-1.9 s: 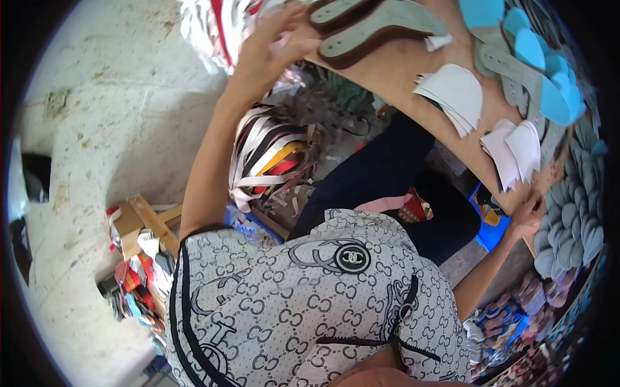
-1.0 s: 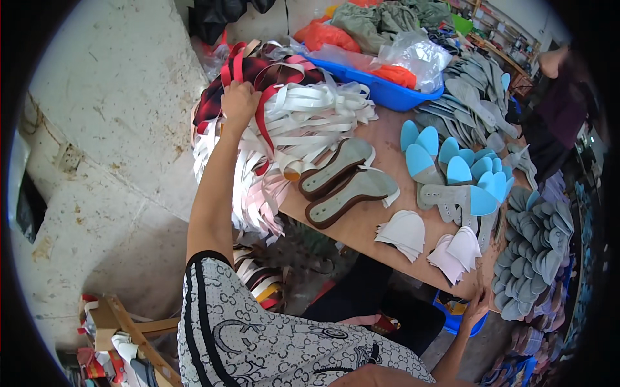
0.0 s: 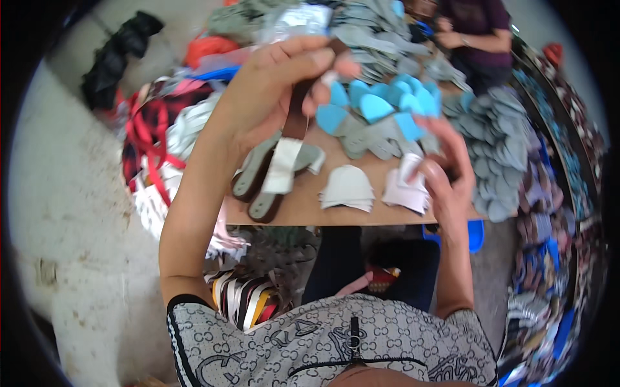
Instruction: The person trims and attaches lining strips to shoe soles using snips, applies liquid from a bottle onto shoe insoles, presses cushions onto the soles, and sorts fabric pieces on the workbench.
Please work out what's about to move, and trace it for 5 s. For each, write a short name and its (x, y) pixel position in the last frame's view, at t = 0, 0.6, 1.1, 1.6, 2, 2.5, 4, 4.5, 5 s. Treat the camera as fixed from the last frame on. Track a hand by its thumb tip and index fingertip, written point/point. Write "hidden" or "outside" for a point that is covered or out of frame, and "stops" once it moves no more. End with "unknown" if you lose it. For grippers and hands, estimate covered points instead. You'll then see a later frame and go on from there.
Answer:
grey insole with blue toe pad: (386, 133) (386, 133) (386, 133) (393, 130) (390, 126) (384, 128) (388, 129) (394, 115) (420, 213)
brown lining strip with white backing: (295, 121) (406, 210) (458, 277) (463, 270) (456, 270) (427, 213) (425, 200) (418, 211) (451, 234)
black thread snips: hidden hidden hidden hidden hidden hidden (433, 156) (420, 170) (476, 221)
left hand: (327, 51)/(346, 51) (311, 140)/(308, 142) (369, 265)/(366, 263) (388, 142)/(378, 119) (387, 140)/(380, 120) (395, 126)/(388, 127) (395, 122)/(393, 131) (394, 103)/(402, 115) (421, 213)/(418, 207)
right hand: (421, 166)/(430, 122) (443, 257)/(438, 260) (536, 296)/(545, 282) (510, 266)/(505, 265) (489, 257)/(487, 253) (430, 175)/(427, 175) (424, 157)/(421, 156) (415, 169)/(412, 166) (464, 213)/(462, 205)

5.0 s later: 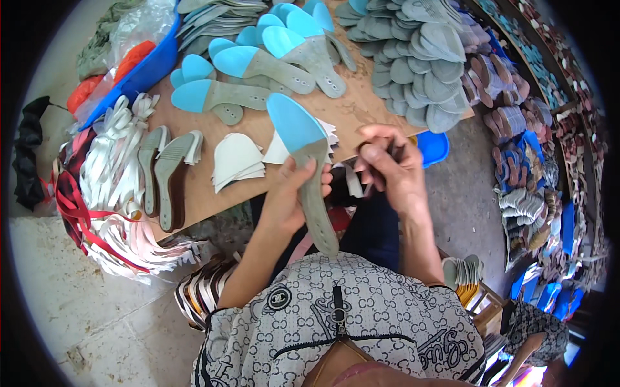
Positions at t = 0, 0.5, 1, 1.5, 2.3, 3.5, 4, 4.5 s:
grey insole with blue toe pad: (309, 163) (346, 192) (346, 190) (341, 185) (369, 231) (374, 241) (377, 248) (367, 216)
brown lining strip with white backing: (356, 179) (369, 178) (368, 174) (362, 173) (376, 201) (381, 214) (380, 216) (365, 195)
black thread snips: (392, 150) (400, 161) (398, 160) (394, 158) (396, 173) hidden (415, 213) (392, 221)
left hand: (313, 162)/(314, 152) (349, 185)/(346, 178) (349, 184)/(347, 175) (346, 180)/(336, 169) (330, 234)/(359, 179) (340, 281)/(348, 216) (334, 276)/(352, 231) (349, 259)/(351, 217)
right hand: (367, 145)/(363, 134) (376, 159)/(370, 161) (375, 156)/(367, 159) (367, 155)/(363, 158) (382, 174)/(376, 178) (394, 228)/(385, 216) (388, 212)/(383, 212) (397, 199)/(378, 192)

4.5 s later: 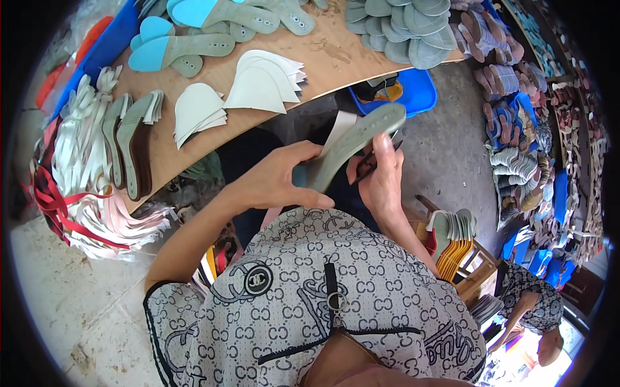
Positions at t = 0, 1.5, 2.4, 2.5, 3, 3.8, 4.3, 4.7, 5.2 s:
grey insole with blue toe pad: (341, 153) (328, 197) (335, 185) (336, 195) (284, 136) (314, 131) (342, 146) (375, 134) (387, 157)
brown lining strip with white backing: (339, 131) (339, 153) (365, 133) (364, 139) (347, 131) (339, 54) (355, 86) (362, 89) (359, 142)
black thread snips: (373, 160) hidden (397, 103) (399, 106) (415, 176) (398, 117) hidden hidden hidden
left hand: (323, 206)/(325, 157) (325, 190)/(318, 195) (347, 237)/(355, 163) (346, 244)/(356, 168) (314, 147)/(306, 86) (322, 32)/(324, 21) (331, 51)/(335, 44) (309, 75)/(329, 73) (352, 197)/(349, 149)
right hand: (377, 133)/(356, 127) (382, 122)/(369, 137) (384, 90)/(363, 100) (383, 91)/(363, 101) (413, 155)/(384, 152) (374, 89)/(355, 80) (365, 155)/(359, 126) (337, 184)/(409, 97) (424, 118)/(385, 115)

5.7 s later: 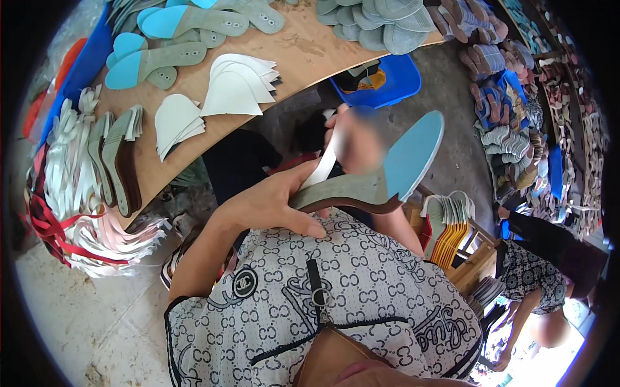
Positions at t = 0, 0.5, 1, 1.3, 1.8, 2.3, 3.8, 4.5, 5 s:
grey insole with blue toe pad: (368, 184) (353, 170) (341, 165) (337, 157) (335, 157) (343, 152) (346, 175) (345, 179) (327, 162)
brown lining strip with white backing: (325, 166) (338, 155) (330, 152) (324, 176) (323, 176) (331, 172) (333, 199) (325, 196) (312, 180)
black thread snips: hidden hidden hidden hidden (367, 178) (382, 135) (394, 139) (386, 156) (381, 167)
left hand: (324, 238)/(336, 177) (310, 222)/(321, 168) (311, 208)/(318, 158) (309, 193)/(309, 152) (312, 191)/(312, 151) (343, 195)/(341, 156) (338, 214)/(328, 165) (329, 212)/(342, 154) (320, 197)/(325, 149)
right hand: (346, 106)/(330, 127) (372, 111)/(352, 133) (378, 124)/(353, 135) (380, 137)/(342, 128) (367, 150)/(344, 137) (367, 126)/(355, 134) (371, 131)/(368, 138) (366, 150)/(347, 157) (392, 154)/(371, 142)

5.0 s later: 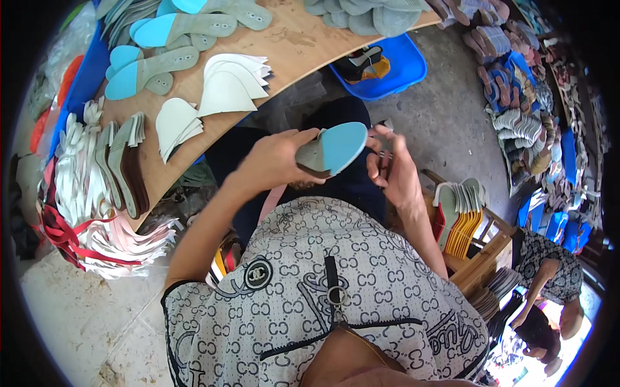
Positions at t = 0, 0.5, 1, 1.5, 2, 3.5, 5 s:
grey insole with blue toe pad: (327, 152) (321, 170) (295, 123) (248, 55) (274, 121) (339, 114) (322, 139)
brown lining strip with white backing: (313, 171) (326, 187) (298, 143) (266, 64) (309, 133) (346, 93) (304, 160)
black thread snips: (384, 155) hidden hidden hidden (363, 97) (419, 96) hidden
left hand: (322, 188)/(325, 139) (311, 162)/(315, 170) (283, 96)/(275, 109) (214, 39)/(235, 40) (305, 138)/(298, 98) (319, 150)/(315, 132) (299, 169)/(290, 124)
right hand: (394, 140)/(372, 130) (344, 128)/(328, 123) (324, 79)/(315, 72) (295, 107)/(296, 118) (346, 97)/(338, 107) (423, 75)/(402, 78) (345, 108)/(344, 98)

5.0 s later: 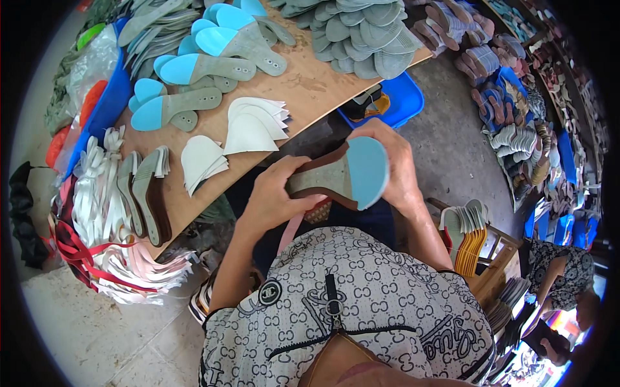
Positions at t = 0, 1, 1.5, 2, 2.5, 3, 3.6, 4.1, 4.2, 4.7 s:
grey insole with blue toe pad: (339, 174) (339, 202) (354, 255) (335, 268) (337, 259) (321, 244) (296, 195) (331, 222) (335, 239) (348, 243)
brown lining strip with white backing: (325, 193) (318, 216) (318, 259) (304, 272) (305, 263) (298, 255) (300, 249) (302, 244) (307, 254) (324, 259)
black thread snips: hidden hidden (397, 209) (374, 222) (364, 209) hidden hidden (374, 209) (379, 215) hidden
left hand: (320, 201)/(310, 161) (309, 230)/(317, 191) (285, 258)/(317, 219) (278, 260)/(308, 229) (280, 257)/(307, 224) (283, 261)/(307, 232) (269, 245)/(294, 219) (296, 266)/(318, 234) (295, 268)/(315, 233) (298, 272)/(314, 236)
right hand: (358, 147)/(357, 138) (358, 179)/(345, 181) (390, 210)/(347, 220) (351, 233)/(345, 241) (346, 222)/(340, 234) (347, 222)/(339, 225) (341, 209)/(333, 220) (356, 221)/(345, 224) (356, 222)/(345, 222) (345, 219)/(341, 223)

